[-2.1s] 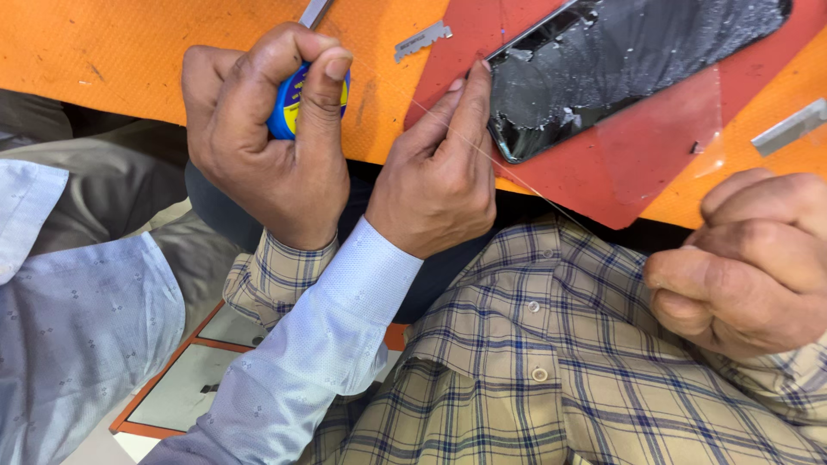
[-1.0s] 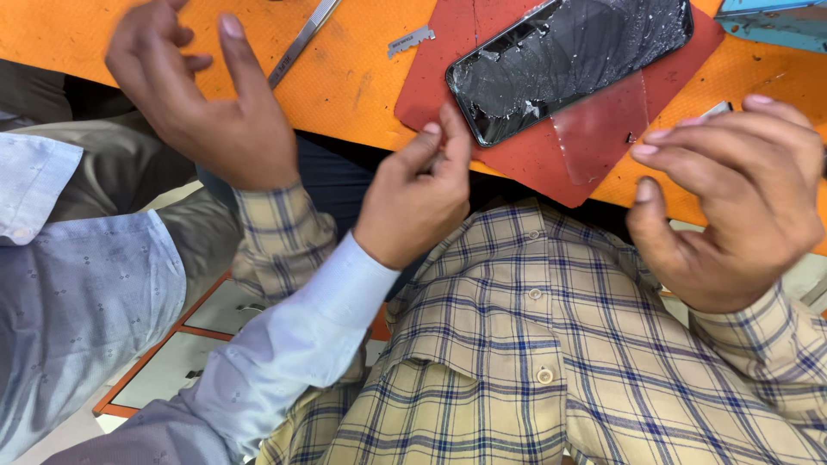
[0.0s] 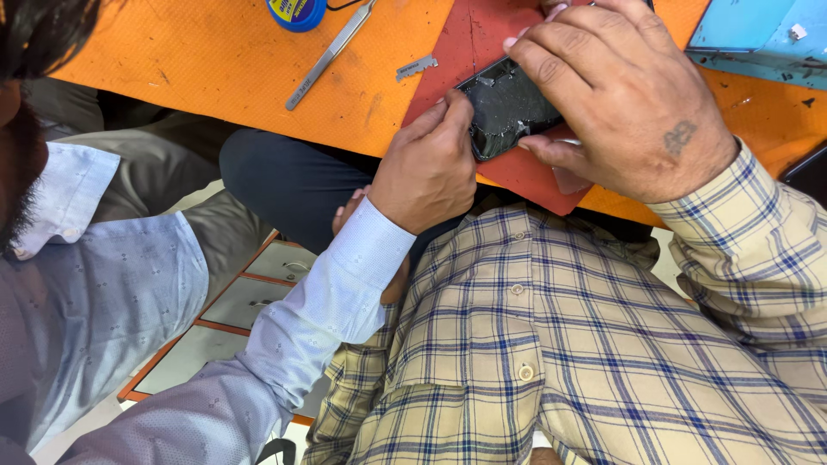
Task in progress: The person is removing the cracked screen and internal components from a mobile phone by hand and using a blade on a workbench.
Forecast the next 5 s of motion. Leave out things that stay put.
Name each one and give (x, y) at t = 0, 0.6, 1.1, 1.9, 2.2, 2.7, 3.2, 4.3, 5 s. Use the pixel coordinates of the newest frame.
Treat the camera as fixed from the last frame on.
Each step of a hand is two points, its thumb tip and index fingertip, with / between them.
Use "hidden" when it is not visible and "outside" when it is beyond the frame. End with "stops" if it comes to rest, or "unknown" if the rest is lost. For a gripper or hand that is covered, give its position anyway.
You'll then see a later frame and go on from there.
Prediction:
cracked black phone: (523, 93) (525, 99) (522, 102) (559, 73) (580, 63) (568, 77) (568, 77) (578, 86) (586, 90)
large clear plastic film: (571, 178) (571, 178) (571, 178) (571, 178) (571, 178) (571, 178) (571, 178) (571, 178) (674, 147)
left hand: (430, 97)/(435, 89) (461, 118)/(465, 114) (456, 103)/(455, 98) (438, 100)/(446, 89) (439, 90)/(444, 93) (437, 94)/(444, 90) (443, 202)/(438, 195) (527, 169)/(514, 49) (554, 187)/(474, 94)
right hand: (540, 140)/(516, 44) (536, 158)/(498, 52) (523, 152)/(496, 63) (539, 150)/(527, 86) (528, 149)/(527, 90) (613, 251)/(641, 259) (647, 235)/(679, 251) (629, 196)/(649, 183) (592, 158)/(559, 82)

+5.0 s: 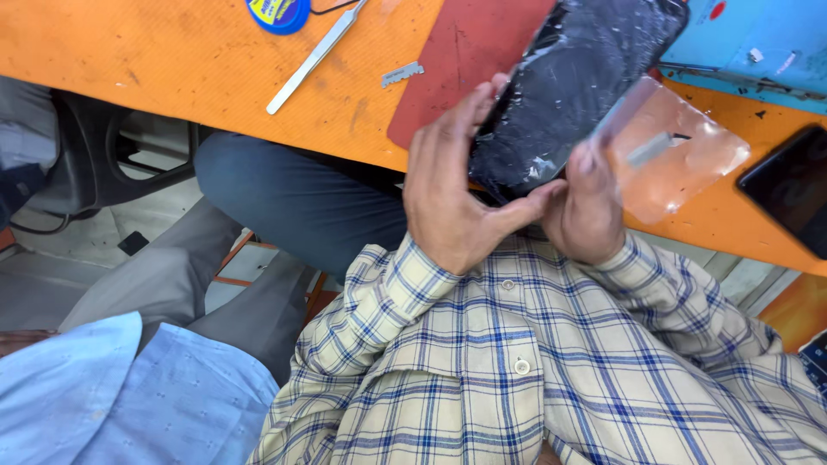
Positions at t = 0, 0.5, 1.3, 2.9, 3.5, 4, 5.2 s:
cracked black phone: (575, 90) (593, 75) (569, 77) (521, 98) (500, 91) (525, 101) (514, 102)
large clear plastic film: (672, 149) (703, 90) (692, 77) (620, 57) hidden hidden hidden
small clear plastic card: outside outside outside outside (398, 70) (500, 108) (540, 139)
left hand: (552, 185)/(479, 90) (335, 68)/(305, 37) (428, 8)/outside outside (376, 97)/(354, 86) (495, 190)/(501, 171) (508, 188)/(514, 174)
right hand: (595, 157)/(556, 82) (627, 80)/(550, 73) (581, 94)/(542, 72) (532, 124)/(535, 97) (543, 94)/(548, 40) (593, 176)/(614, 143) (551, 188)/(585, 162)

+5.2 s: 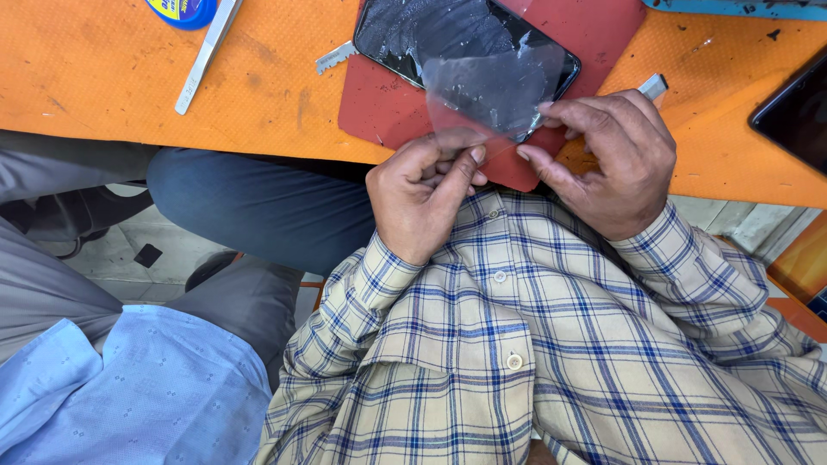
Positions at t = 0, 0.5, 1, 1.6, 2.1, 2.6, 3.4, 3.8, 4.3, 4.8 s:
small clear plastic card: (491, 97) (488, 92) (488, 79) (497, 71) (476, 63) (520, 107) (450, 67) (467, 65) (478, 65) (508, 104)
left hand: (472, 156)/(477, 140) (467, 154)/(472, 141) (468, 154)/(476, 136) (474, 150)/(481, 132) (478, 153)/(483, 135) (470, 171)/(487, 157) (479, 147)/(479, 128) (481, 145)/(480, 124) (483, 145)/(487, 128) (477, 153)/(487, 136)
right hand: (524, 149)/(555, 113) (526, 146)/(557, 113) (526, 145)/(555, 119) (526, 144)/(553, 120) (526, 145)/(547, 118) (532, 162)/(545, 143) (539, 145)/(557, 122) (534, 142)/(551, 118) stops

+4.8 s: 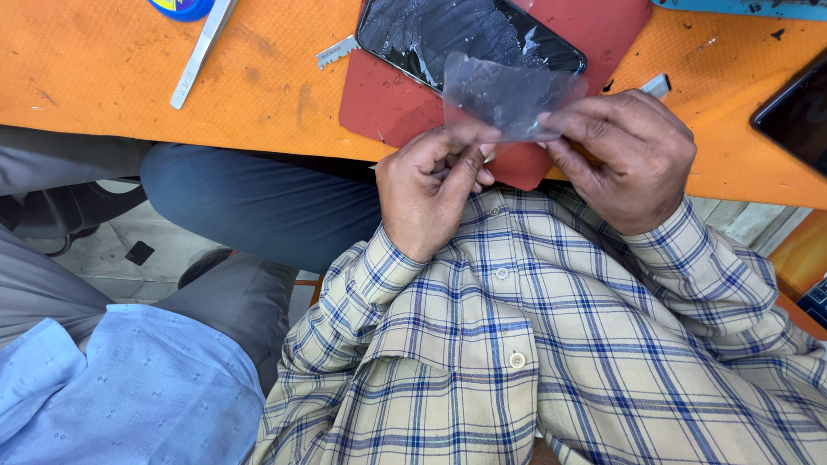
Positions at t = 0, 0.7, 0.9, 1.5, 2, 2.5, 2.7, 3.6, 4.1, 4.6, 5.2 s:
small clear plastic card: (510, 101) (477, 64) (479, 66) (490, 73) (492, 68) (491, 66) (492, 70) (479, 68) (484, 72) (460, 72) (479, 76)
right hand: (540, 135)/(548, 114) (540, 152)/(567, 129) (531, 147)/(564, 120) (528, 145)/(564, 120) (526, 145)/(552, 108) (527, 145)/(553, 105) (527, 145)/(554, 108) (534, 140)/(538, 123) (547, 157)/(546, 139) (579, 143)/(582, 136) (523, 143)/(552, 129)

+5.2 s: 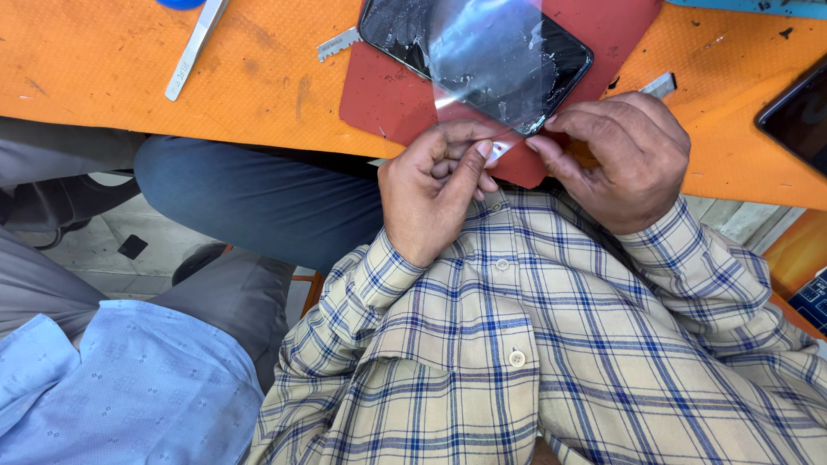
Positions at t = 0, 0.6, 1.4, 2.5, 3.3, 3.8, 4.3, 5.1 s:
cracked black phone: (474, 49) (474, 45) (460, 63) (552, 69) outside (562, 95) (533, 87) (508, 81)
large clear plastic film: hidden hidden (534, 1) (629, 134) (525, 47) (564, 170) (534, 177) hidden
small clear plastic card: (487, 67) (287, 47) hidden hidden hidden hidden hidden hidden
half razor blade: (339, 44) (339, 44) (339, 44) (339, 44) (339, 44) (339, 44) (339, 44) (372, 13)
left hand: (484, 148)/(487, 131) (339, 104)/(319, 77) (443, 147)/(404, 94) (478, 162)/(458, 40) (298, 112)/outside (465, 142)/(566, 14) (343, 30)/outside (345, 36)/outside
right hand: (530, 136)/(560, 122) (581, 112)/(589, 106) (490, 117)/(552, 44) (524, 181)/(531, 139) (605, 189)/(658, 109) unknown

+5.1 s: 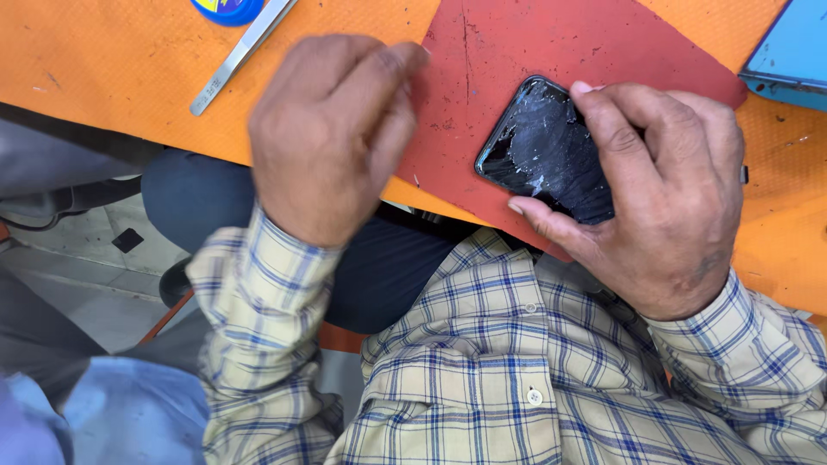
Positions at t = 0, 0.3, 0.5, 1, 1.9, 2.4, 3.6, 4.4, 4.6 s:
half razor blade: (425, 54) hidden hidden hidden (504, 103) hidden hidden hidden hidden
left hand: (408, 98)/(416, 65) (504, 111)/(510, 90) (508, 103)/(509, 78) (518, 110)/(513, 87) (509, 101)/(506, 76) (523, 107)/(520, 78) (510, 100)/(521, 64) (516, 117)/(528, 78) (516, 113)/(526, 77)

